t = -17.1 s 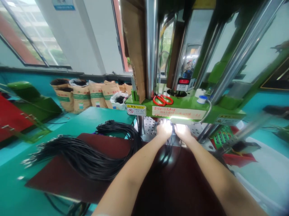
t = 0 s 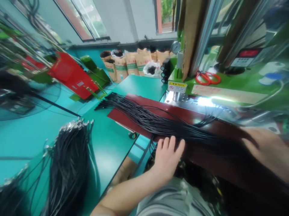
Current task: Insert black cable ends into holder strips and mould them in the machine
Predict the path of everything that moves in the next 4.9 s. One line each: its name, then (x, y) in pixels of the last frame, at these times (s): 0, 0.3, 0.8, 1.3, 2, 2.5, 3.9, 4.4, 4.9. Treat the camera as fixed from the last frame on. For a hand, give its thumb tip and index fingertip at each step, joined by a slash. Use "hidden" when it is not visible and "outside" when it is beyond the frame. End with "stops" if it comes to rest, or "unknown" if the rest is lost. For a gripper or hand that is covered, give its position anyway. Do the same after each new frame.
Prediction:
small bunch of black cables: hidden (179, 156) (185, 152) (232, 169) (247, 119) (238, 112) (217, 170) (220, 175) (216, 173)
left hand: (176, 153)/(184, 140) (178, 151)/(179, 146) (167, 159)/(166, 158) (249, 174)/(236, 173) (259, 118)/(228, 129) (250, 117)/(222, 131) (233, 167)/(229, 176) (246, 172)/(236, 174) (247, 163)/(237, 171)

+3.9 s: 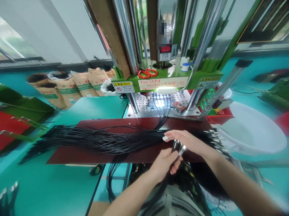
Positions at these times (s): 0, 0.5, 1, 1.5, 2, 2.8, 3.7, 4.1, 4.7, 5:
small bunch of black cables: (173, 158) (174, 161) (172, 162) (159, 150) (172, 150) (172, 149) (173, 146) (171, 145) stops
metal holder strip: (190, 119) (190, 119) (190, 119) (180, 118) (182, 130) (182, 129) (178, 130) (176, 134) stops
left hand: (179, 151)/(181, 158) (185, 150)/(184, 154) (184, 143)/(183, 152) (167, 140)/(166, 144) (184, 149)/(178, 153) (185, 148)/(180, 153) (180, 144)/(175, 146) (182, 146)/(175, 150) (175, 140)/(177, 146) (172, 139)/(174, 144)
right hand: (172, 133)/(165, 134) (172, 142)/(162, 135) (166, 141)/(158, 136) (193, 124)/(191, 122) (189, 143)/(183, 141) (188, 143)/(182, 140) (186, 142)/(181, 136) stops

